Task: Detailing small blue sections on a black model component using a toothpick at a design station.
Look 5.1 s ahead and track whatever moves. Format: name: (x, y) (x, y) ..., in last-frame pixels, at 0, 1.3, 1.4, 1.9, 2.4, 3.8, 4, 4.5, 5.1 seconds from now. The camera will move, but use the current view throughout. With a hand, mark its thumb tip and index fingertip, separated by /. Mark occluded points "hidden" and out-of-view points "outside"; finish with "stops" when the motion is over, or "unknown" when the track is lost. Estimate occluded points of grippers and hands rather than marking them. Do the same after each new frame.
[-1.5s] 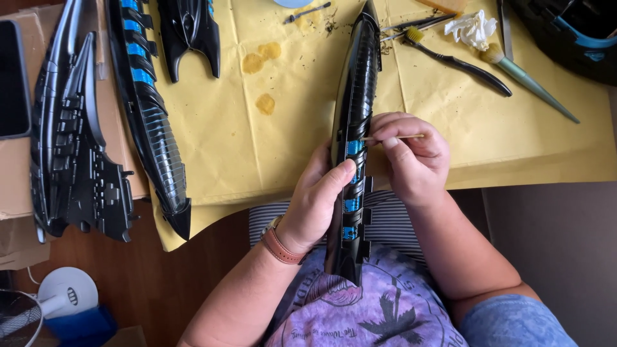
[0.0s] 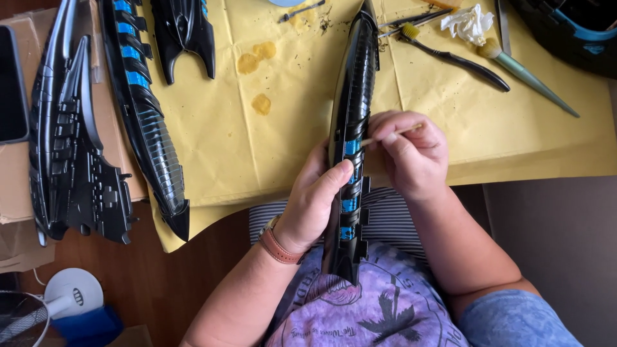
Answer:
long black model component with blue sections: (351, 143) (351, 143) (350, 143) (352, 139) (308, 115) (296, 110) (294, 110) (293, 111) (257, 108)
wooden toothpick: (391, 134) (386, 128) (384, 134) (393, 121) hidden (375, 62) stops
wooden toothpick: hidden hidden hidden hidden hidden hidden outside (475, 15) outside
left hand: (350, 161)/(349, 132) (348, 161)/(351, 134) (346, 162)/(350, 135) (342, 160)/(348, 149) (294, 152)/(311, 124) (284, 141)/(304, 115) (283, 141)/(304, 116) (282, 143)/(304, 122) (248, 158)/(277, 131)
right hand: (384, 136)/(380, 137) (381, 129)/(373, 128) (379, 132)/(370, 132) (392, 124)/(380, 127) (409, 69)/(413, 64) (430, 16)/(438, 11) (446, 15)/(444, 8) (467, 35)/(463, 18) outside

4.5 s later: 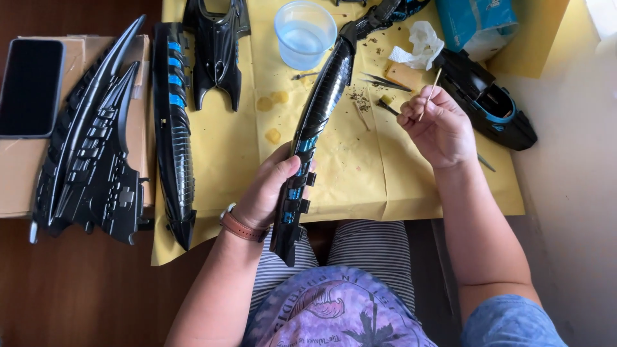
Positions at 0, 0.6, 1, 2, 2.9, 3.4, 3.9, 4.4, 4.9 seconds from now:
long black model component with blue sections: (309, 137) (289, 128) (288, 131) (321, 146) (311, 130) (287, 124) (303, 130) (353, 143) (358, 146)
wooden toothpick: (430, 93) (330, 27) hidden hidden (395, 148) (329, 33) (347, 93) (367, 157) (364, 159)
left hand: (301, 159)/(313, 147) (280, 163)/(297, 149) (280, 162)/(297, 149) (316, 150)/(329, 146) (305, 148)/(314, 134) (283, 152)/(296, 142) (295, 155)/(311, 139) (341, 159)/(348, 153) (348, 160)/(354, 152)
right hand: (426, 105)/(423, 94) (346, 19)/(338, 20) (340, 23)/(335, 30) (325, 254)/(317, 245) (401, 156)/(396, 147) (352, 27)/(358, 42) (398, 18)/(429, 43) (386, 148)/(380, 150) (380, 150)/(374, 152)

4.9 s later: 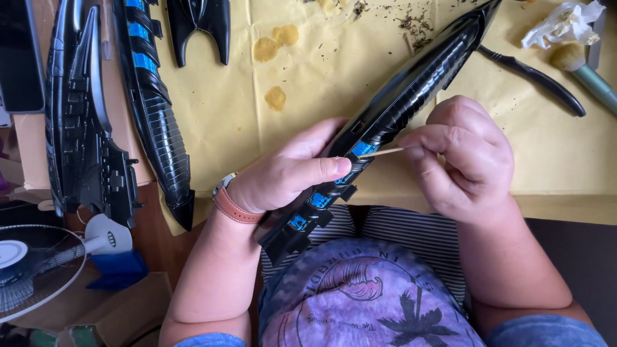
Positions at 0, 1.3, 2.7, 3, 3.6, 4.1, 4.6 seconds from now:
long black model component with blue sections: (376, 133) (371, 130) (365, 129) (365, 130) (367, 132) (366, 115) (360, 112)
wooden toothpick: (386, 151) (390, 147) (395, 142) (393, 143) (391, 144) (440, 137) (404, 139)
left hand: (349, 162)/(373, 136) (342, 155)/(370, 136) (334, 152)/(364, 133) (336, 152)/(366, 133) (339, 154)/(365, 141) (346, 160)/(360, 111) (345, 150)/(356, 104)
right hand: (414, 138)/(404, 141) (420, 136)/(413, 139) (428, 137)/(418, 137) (424, 137)/(414, 139) (426, 139)/(414, 140) (462, 151)/(446, 159) (416, 169)/(415, 161)

